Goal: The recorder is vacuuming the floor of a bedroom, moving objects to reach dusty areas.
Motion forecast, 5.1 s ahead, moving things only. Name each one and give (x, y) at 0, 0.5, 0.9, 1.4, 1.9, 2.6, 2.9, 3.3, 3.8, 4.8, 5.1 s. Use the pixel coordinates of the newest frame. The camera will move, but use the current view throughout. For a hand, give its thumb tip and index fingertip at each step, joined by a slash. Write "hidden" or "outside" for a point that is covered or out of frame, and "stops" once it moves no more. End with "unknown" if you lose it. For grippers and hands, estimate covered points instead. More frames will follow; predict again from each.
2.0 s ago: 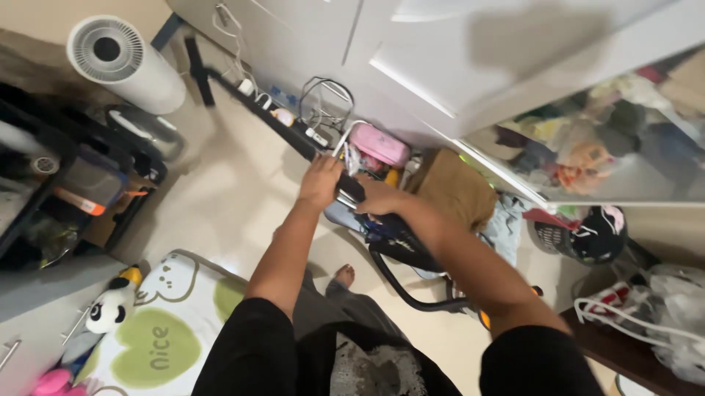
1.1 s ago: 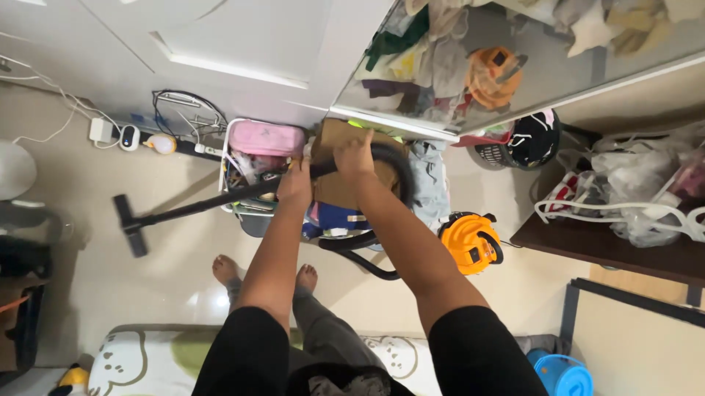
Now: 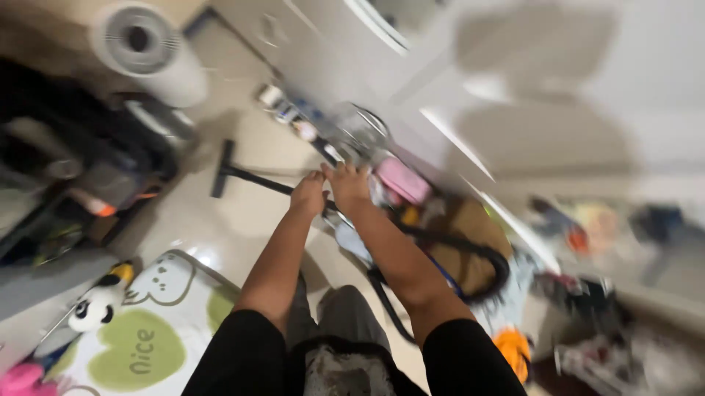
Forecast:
black vacuum wand with floor nozzle and hose: (308, 196) (308, 196) (308, 196) (308, 196) (308, 196) (308, 196) (304, 181) (313, 183) (291, 184) (215, 142) (209, 142)
white cylindrical air purifier: (149, 53) (149, 53) (166, 75) (195, 63) (222, 32) (197, 34) stops
left hand: (326, 191)/(323, 175) (190, 110)/(178, 100) (133, 89)/(127, 93) (158, 81)/(151, 78) (195, 55)/(178, 47) (255, 140)/(254, 136) (303, 171)/(302, 166) (335, 200)/(334, 194) (343, 207)/(331, 186) (234, 186)/(224, 153) (232, 184)/(221, 153)
right hand: (334, 187)/(324, 163) (208, 98)/(199, 72) (187, 59)/(192, 46) (212, 33)/(217, 33) (242, 14)/(245, 9) (283, 163)/(280, 154) (332, 197)/(330, 180) (393, 224)/(382, 197) (384, 244)/(355, 205) (250, 212)/(253, 174) (249, 212)/(252, 175)

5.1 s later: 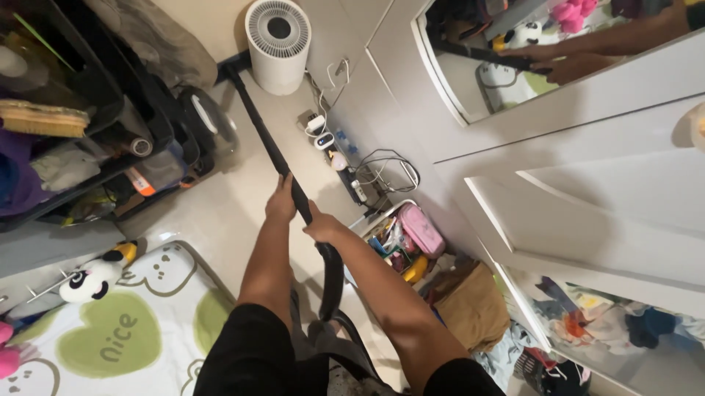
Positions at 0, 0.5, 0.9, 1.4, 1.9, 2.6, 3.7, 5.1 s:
black vacuum wand with floor nozzle and hose: (275, 157) (288, 156) (325, 179) (348, 222) (360, 255) (278, 353) (380, 333) outside
left hand: (290, 200)/(289, 172) (310, 203)/(301, 168) (359, 219)/(335, 189) (369, 259)/(363, 228) (387, 305)/(382, 271) (313, 348)/(311, 340) (408, 362)/(406, 337) (496, 381)/(491, 368)
right hand: (305, 230)/(313, 198) (320, 220)/(323, 188) (376, 242)/(362, 212) (390, 284)/(384, 252) (396, 318)/(398, 283) outside/(324, 363) outside/(420, 357) (541, 388)/(537, 377)

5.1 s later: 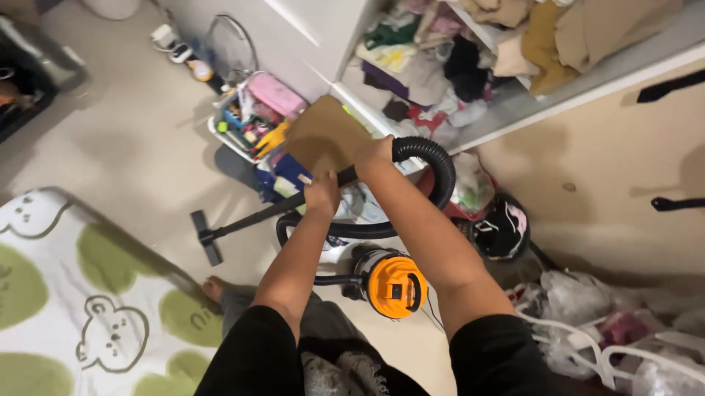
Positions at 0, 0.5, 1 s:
black vacuum wand with floor nozzle and hose: (284, 206) (282, 189) (273, 195)
left hand: (342, 190)/(332, 178) (329, 186)/(326, 176) (329, 204)/(325, 180)
right hand: (366, 167)/(367, 163) (363, 171)/(360, 165) (366, 187)/(353, 167)

